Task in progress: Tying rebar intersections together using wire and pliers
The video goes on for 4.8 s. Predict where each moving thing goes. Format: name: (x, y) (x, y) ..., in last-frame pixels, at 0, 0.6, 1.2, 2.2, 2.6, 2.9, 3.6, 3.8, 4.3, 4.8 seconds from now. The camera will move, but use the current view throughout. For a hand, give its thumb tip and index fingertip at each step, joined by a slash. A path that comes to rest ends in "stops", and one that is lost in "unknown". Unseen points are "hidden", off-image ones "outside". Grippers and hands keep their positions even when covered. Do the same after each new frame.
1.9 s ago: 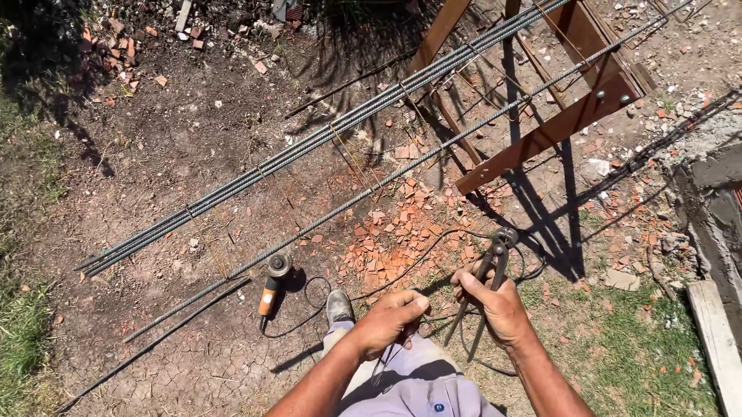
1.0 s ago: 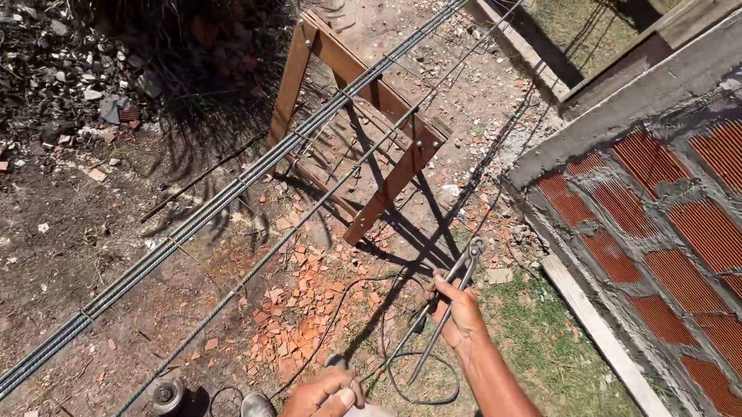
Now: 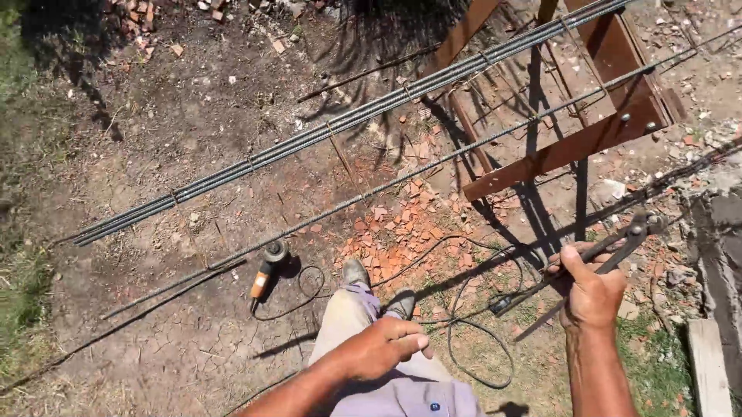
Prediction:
long steel end-cutting pliers: (586, 269) (459, 234) (426, 202) (378, 191) (380, 189) (383, 191) (386, 195) (388, 182) (618, 167) (571, 175)
bundle of thin tie wire: (429, 330) (344, 257) (330, 276) (376, 228) (365, 226) (358, 228) (366, 234) (367, 226) (336, 267) (344, 262)
left hand: (425, 340)/(429, 360) (353, 264)/(352, 278) (327, 284)/(335, 275) (372, 205)/(381, 214) (368, 214)/(374, 222) (353, 215)/(358, 216) (356, 216)/(353, 207) (353, 214)/(360, 215) (321, 251)/(325, 243) (335, 240)/(340, 237)
right hand: (566, 251)/(576, 248) (444, 217)/(436, 212) (403, 195)/(418, 198) (362, 197)/(368, 186) (368, 198)/(372, 194) (371, 199)/(377, 196) (366, 199)/(375, 195) (376, 183)/(380, 181) (598, 170)/(629, 165) (565, 183)/(567, 182)

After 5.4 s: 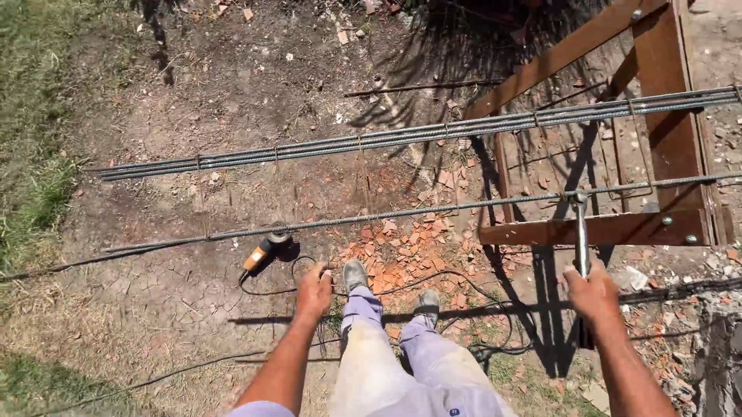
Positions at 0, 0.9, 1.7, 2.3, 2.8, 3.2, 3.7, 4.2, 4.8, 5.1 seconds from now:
long steel end-cutting pliers: (582, 261) (404, 231) (391, 223) (372, 195) (399, 234) (393, 235) (410, 226) (386, 223) stops
bundle of thin tie wire: (327, 278) (362, 246) (365, 231) (361, 222) (368, 229) (370, 234) (369, 228) (366, 226) stops
left hand: (327, 275)/(330, 264) (361, 241)/(367, 229) (363, 223)/(373, 226) (368, 231)/(372, 230) (368, 227)/(369, 230) (370, 229)/(366, 235) (373, 222)/(364, 237) (368, 226)/(365, 234) stops
right hand: (560, 270)/(576, 269) (383, 218)/(389, 217) (372, 216)/(378, 213) (354, 180)/(359, 184) (380, 236)/(388, 230) (398, 237)/(394, 228) (380, 228)/(395, 225) (375, 206)/(379, 205) (379, 193)/(369, 202) (382, 196)/(377, 208)

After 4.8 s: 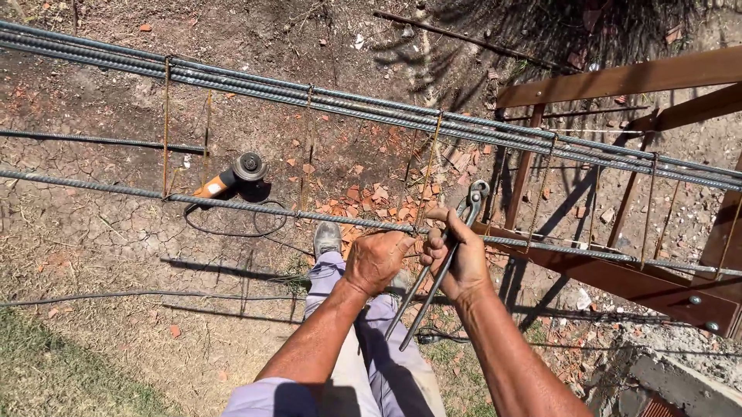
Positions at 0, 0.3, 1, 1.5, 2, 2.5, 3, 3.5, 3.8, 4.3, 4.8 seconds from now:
long steel end-cutting pliers: (448, 253) (447, 254) (442, 255) (431, 240) (432, 229) (429, 221) (427, 248) (490, 297) (443, 362) (420, 340) (415, 330)
bundle of thin tie wire: (408, 248) (410, 247) (403, 250) (402, 252) (407, 247) (396, 244) (350, 332) (336, 336) (325, 334) (310, 318) (314, 321)
left hand: (414, 234)/(399, 250) (413, 235)/(398, 250) (401, 244)/(407, 251) (399, 256)/(394, 233) (423, 258)/(414, 256) (409, 244)/(395, 241) (405, 249)/(410, 247) (410, 242)/(416, 240) (402, 246)/(412, 239) (402, 253)/(408, 240) (403, 253)/(407, 240)
right hand: (451, 207)/(429, 212) (450, 211)/(435, 221) (409, 240)/(418, 229) (413, 236)/(422, 234) (423, 235)/(423, 222) (419, 226)/(418, 221) (410, 233)/(417, 224) (466, 319)/(455, 325) (444, 384)/(454, 362) (421, 364)/(411, 330) (412, 343)/(427, 326)

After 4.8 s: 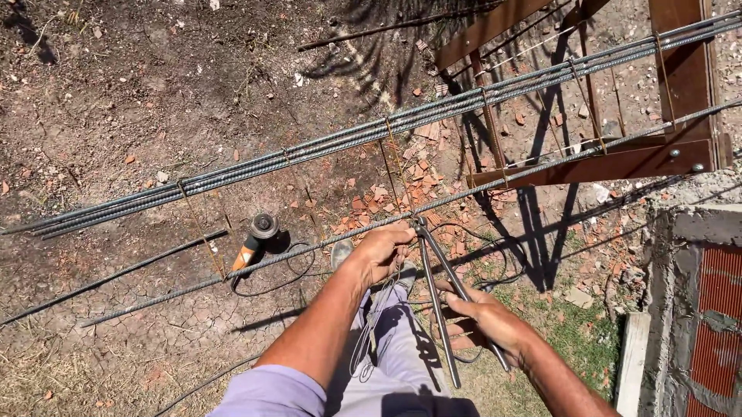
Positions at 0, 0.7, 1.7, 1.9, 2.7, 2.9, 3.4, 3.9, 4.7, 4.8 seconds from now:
long steel end-cutting pliers: (448, 290) (437, 290) (430, 273) (433, 267) (438, 280) (438, 274) (424, 288) (418, 290) (512, 315) (554, 324)
bundle of thin tie wire: (373, 319) (381, 320) (410, 274) (439, 291) (440, 296) (461, 302) (436, 306) (429, 315) (491, 360) (494, 345)
left hand: (413, 238)/(413, 226) (415, 238)/(415, 227) (409, 206)/(400, 201) (458, 248)/(431, 254) (455, 248)/(435, 256) (464, 260)/(446, 272) (434, 271)/(431, 277) (443, 289)/(428, 289) (499, 344)/(493, 340) (509, 353)/(500, 342)
right hand: (447, 299)/(457, 282) (414, 308)/(434, 317) (425, 293)/(429, 287) (445, 311)/(441, 298) (434, 333)/(441, 332) (456, 315)/(452, 318) (404, 339)/(420, 345) (402, 352)/(409, 347) (530, 361)/(519, 360) (565, 366)/(552, 358)

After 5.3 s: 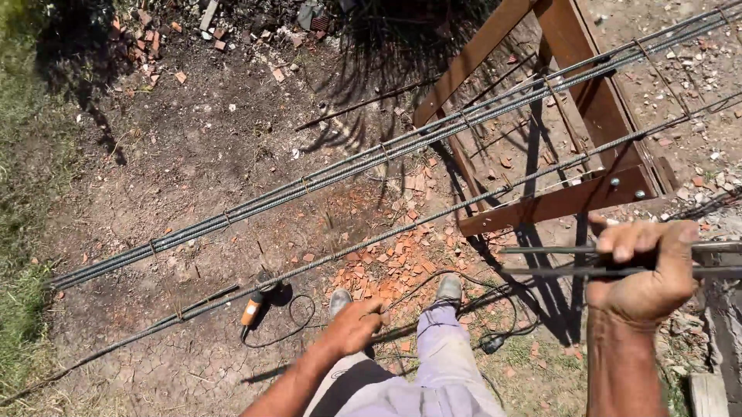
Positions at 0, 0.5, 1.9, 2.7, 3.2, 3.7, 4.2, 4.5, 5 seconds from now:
long steel end-cutting pliers: (643, 259) (497, 266) (451, 234) (446, 223) (451, 229) (444, 229) (451, 227) (443, 227) (459, 226)
bundle of thin tie wire: (380, 310) (441, 304) (409, 241) (421, 234) (423, 235) (422, 236) (427, 239) (424, 238) (424, 234)
left hand: (384, 314)/(384, 323) (452, 302)/(451, 325) (409, 246)/(412, 237) (421, 231)/(424, 233) (419, 230)/(421, 236) (418, 233)/(417, 243) (420, 226)/(418, 232) (418, 229)/(420, 237) (417, 226)/(419, 239)
right hand: (695, 227)/(646, 247) (477, 248)/(479, 252) (429, 224)/(438, 225) (419, 212)/(425, 215) (424, 232)/(431, 229) (444, 234)/(441, 229) (428, 224)/(432, 226) (420, 210)/(420, 212) (426, 216)/(428, 218)

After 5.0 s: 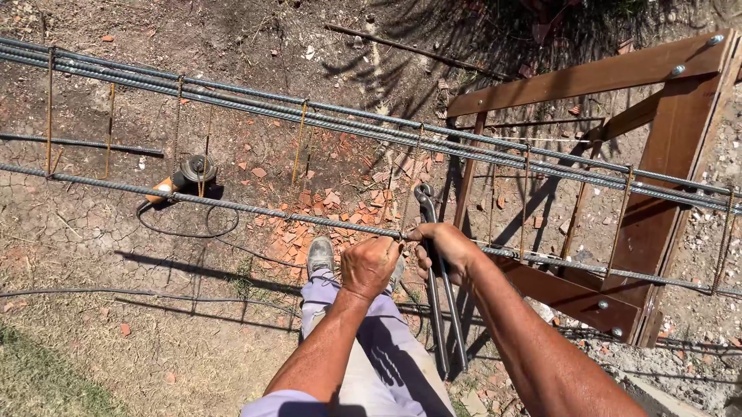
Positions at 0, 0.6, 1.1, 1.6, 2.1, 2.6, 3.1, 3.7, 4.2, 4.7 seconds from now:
long steel end-cutting pliers: (438, 269) (422, 267) (415, 269) (423, 265) (418, 250) (414, 241) (410, 243) (433, 250) (426, 359) (397, 345)
bundle of thin tie wire: (398, 253) (395, 252) (396, 253) (392, 256) (384, 263) (397, 259) (353, 298) (368, 319) (356, 301) (353, 306)
left hand: (396, 239)/(388, 255) (401, 242)/(393, 247) (397, 246)/(395, 257) (392, 244)/(388, 259) (384, 254)/(387, 249) (434, 254)/(421, 264) (391, 245)/(384, 257) (395, 258)/(399, 254) (387, 258)/(393, 252) (382, 260)/(390, 257)
right hand: (412, 236)/(411, 238) (417, 227)/(404, 221) (423, 222)/(408, 226) (400, 233)/(403, 233) (395, 240)/(407, 237) (408, 245)/(406, 236) (398, 245)/(399, 238) (415, 248)/(430, 231) (420, 379)/(431, 360) (391, 360)/(410, 343)

